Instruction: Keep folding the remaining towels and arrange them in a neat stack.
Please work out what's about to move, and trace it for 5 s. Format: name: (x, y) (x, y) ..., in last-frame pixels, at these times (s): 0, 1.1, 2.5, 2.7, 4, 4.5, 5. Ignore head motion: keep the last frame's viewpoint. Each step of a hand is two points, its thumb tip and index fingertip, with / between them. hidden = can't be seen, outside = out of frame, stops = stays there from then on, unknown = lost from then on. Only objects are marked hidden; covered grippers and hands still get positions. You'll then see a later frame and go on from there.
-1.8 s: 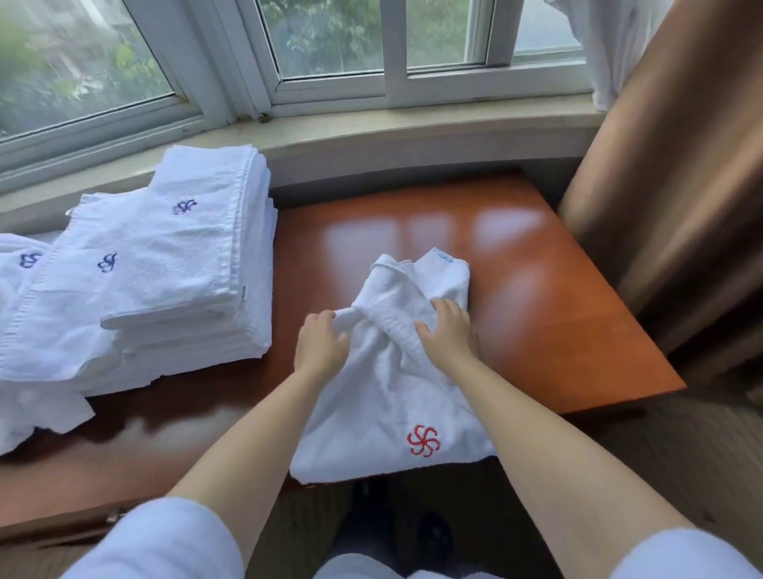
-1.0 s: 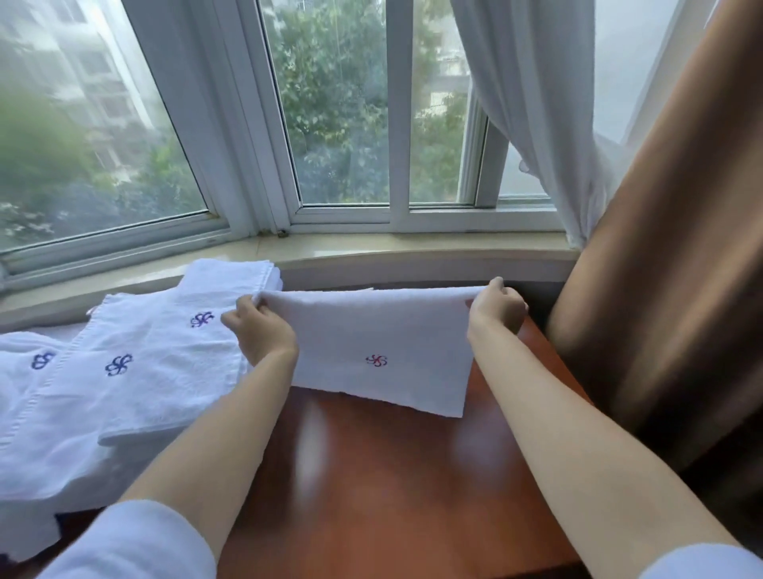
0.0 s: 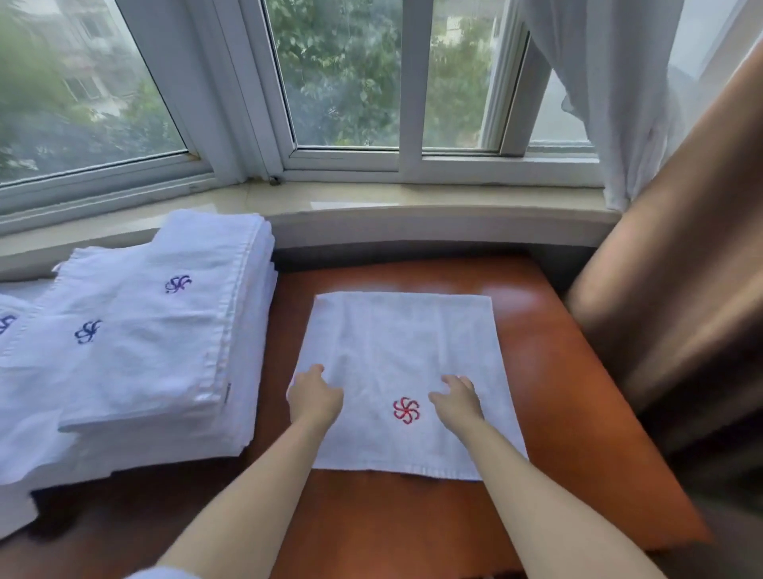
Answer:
white towel with red flower emblem: (403, 380) (394, 468) (390, 458) (393, 464) (398, 509) (402, 502) (397, 481)
left hand: (331, 388)/(319, 366) (294, 479)/(289, 473) (290, 459)/(276, 460) (305, 486)/(297, 498) outside/(277, 563) (302, 454)/(280, 458) (304, 400)/(290, 401)
right hand: (433, 392)/(441, 376) (508, 507)/(548, 504) unknown

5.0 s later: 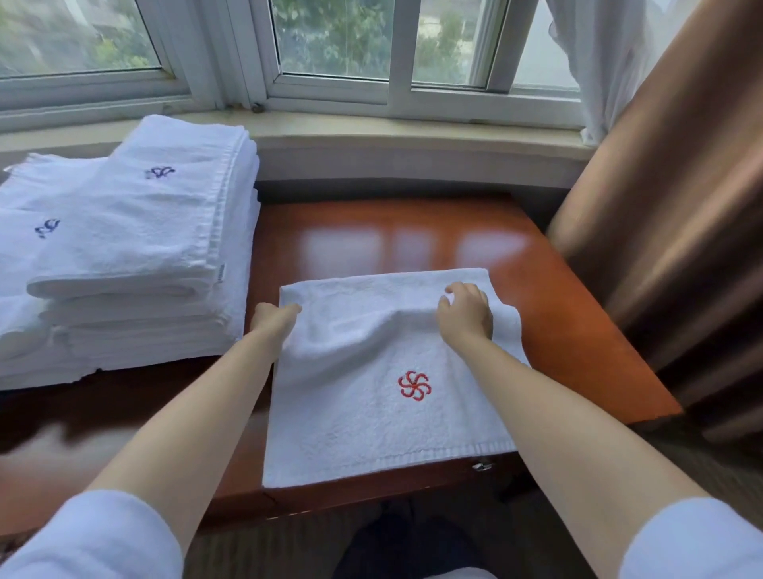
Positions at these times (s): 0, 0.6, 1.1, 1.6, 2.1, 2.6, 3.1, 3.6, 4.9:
white towel with red flower emblem: (396, 370) (400, 364) (396, 355) (392, 349) stops
left hand: (297, 308)/(280, 315) (283, 277)/(276, 269) (273, 274)/(275, 269) (282, 274)/(274, 270) (285, 275)/(283, 269) (356, 298)/(342, 273) (360, 296)/(352, 277) (350, 346)/(342, 319) (326, 397)/(320, 363)
right hand: (450, 296)/(449, 288) (488, 270)/(484, 284) (481, 266)/(484, 250) (469, 266)/(463, 257) (434, 261)/(444, 245) (396, 279)/(409, 256) (387, 297)/(394, 274) (405, 339)/(413, 313) (406, 384)/(409, 353)

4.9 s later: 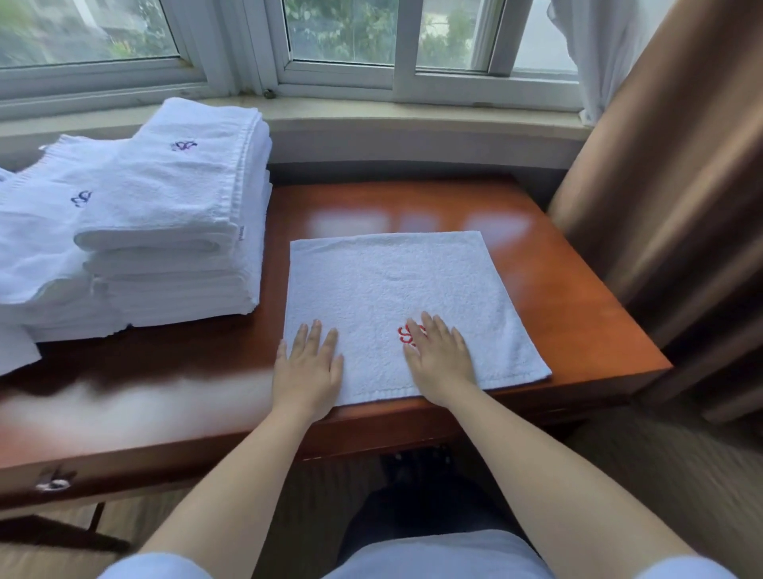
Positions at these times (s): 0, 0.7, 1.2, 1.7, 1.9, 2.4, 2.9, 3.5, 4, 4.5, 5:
white towel with red flower emblem: (401, 313) (401, 313) (401, 313) (401, 313) (401, 313) (395, 320) (394, 354) (402, 285) (400, 278) (396, 278) (410, 296)
left hand: (335, 352)/(329, 324) (363, 341)/(365, 312) (372, 276)/(367, 257) (346, 251)/(331, 234) (335, 265)/(319, 247) (313, 294)/(298, 301) (313, 286)/(310, 280) (289, 228)/(272, 223) (313, 298)/(298, 301) (318, 305)/(302, 294) (303, 314)/(307, 317)
right hand: (409, 343)/(413, 316) (431, 330)/(435, 304) (394, 279)/(391, 257) (435, 244)/(454, 229) (453, 257)/(477, 244) (480, 294)/(493, 293) (492, 282)/(507, 267) (526, 232)/(551, 220) (493, 286)/(510, 279) (490, 283)/(493, 273) (523, 303)/(521, 298)

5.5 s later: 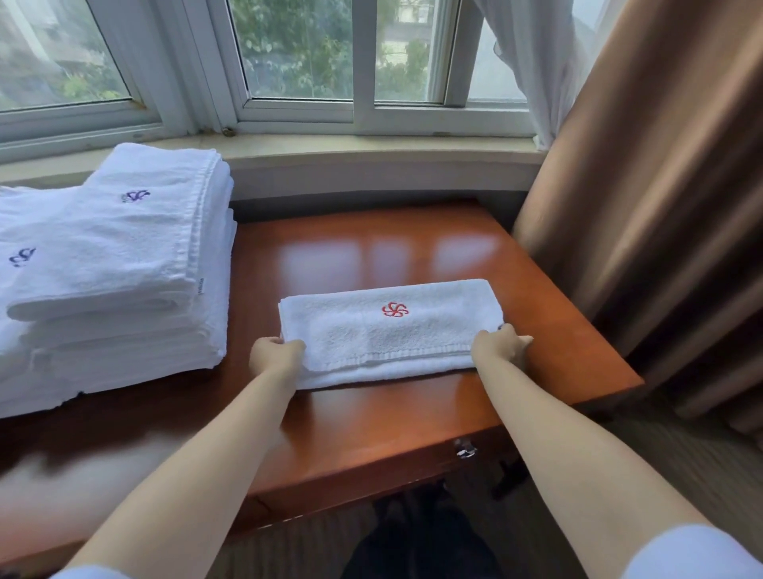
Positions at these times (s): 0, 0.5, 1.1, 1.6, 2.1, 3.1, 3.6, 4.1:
white towel with red flower emblem: (389, 333) (389, 331) (387, 334) (387, 340) (374, 336) outside outside outside
left hand: (295, 348)/(284, 347) (271, 324)/(264, 310) (273, 356)/(272, 355) (304, 369)/(282, 369) (306, 293)/(300, 287) outside outside outside
right hand: (492, 337)/(496, 335) (512, 321)/(515, 308) (509, 331)/(498, 336) (477, 354)/(494, 349) (448, 294)/(449, 268) outside (47, 202)/(78, 182) (12, 224)/(21, 212)

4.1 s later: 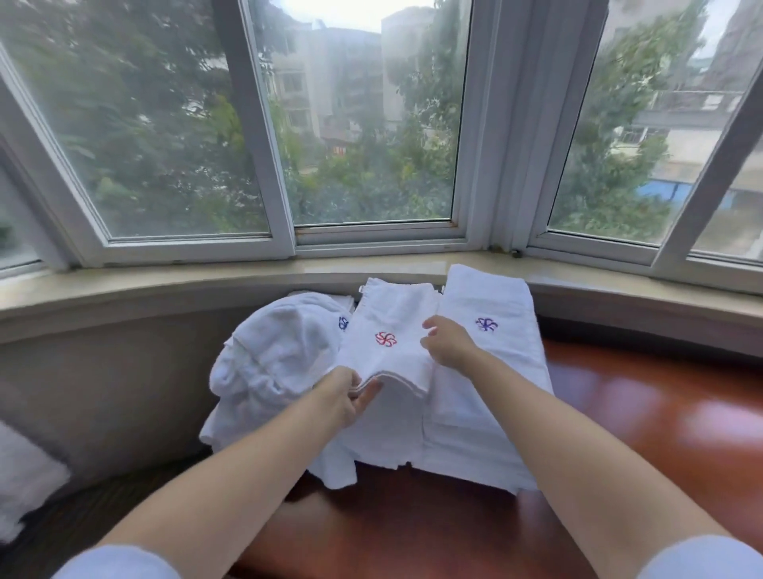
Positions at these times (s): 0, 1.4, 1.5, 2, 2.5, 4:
white towel with red flower emblem: (389, 338) (391, 358) (390, 360) (386, 348) stops
white towel with blue-purple flower emblem: (280, 358) (280, 358) (280, 358) (280, 358) (280, 358) (294, 371)
left hand: (354, 392)/(362, 382) (377, 305)/(378, 302) (378, 311)/(373, 301) (371, 343)/(354, 327) (328, 361)/(336, 358) (274, 347)/(268, 322)
right hand: (427, 339)/(423, 326) (400, 328)/(413, 314) (395, 335)/(409, 319) (382, 374)/(395, 355) (363, 396)/(367, 392) (314, 359)/(328, 346)

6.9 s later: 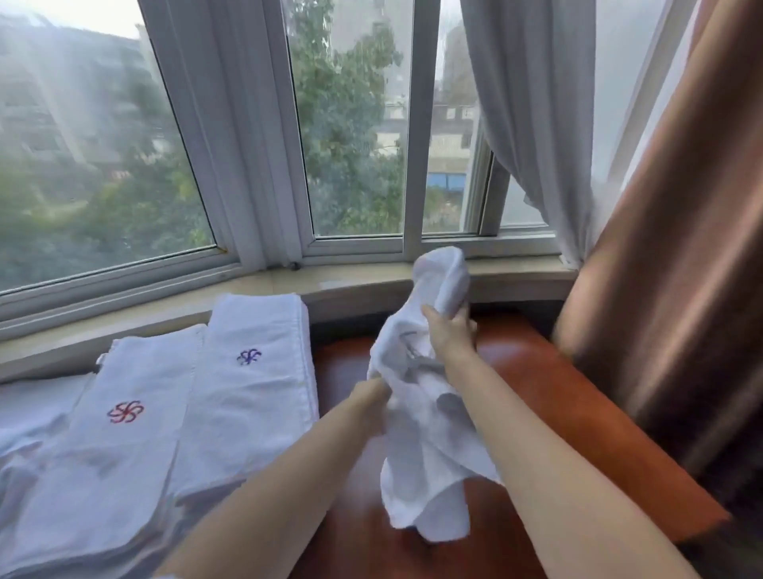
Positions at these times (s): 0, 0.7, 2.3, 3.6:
white towel with blue-purple flower emblem: (427, 394) (427, 455) (446, 494) (465, 448)
left hand: (399, 383)/(402, 387) (377, 441)/(374, 450) (410, 427)/(412, 428) (388, 434)/(368, 441)
right hand: (428, 303)/(462, 299) (478, 425)/(475, 411) (480, 498)/(481, 478) (544, 421)/(536, 418)

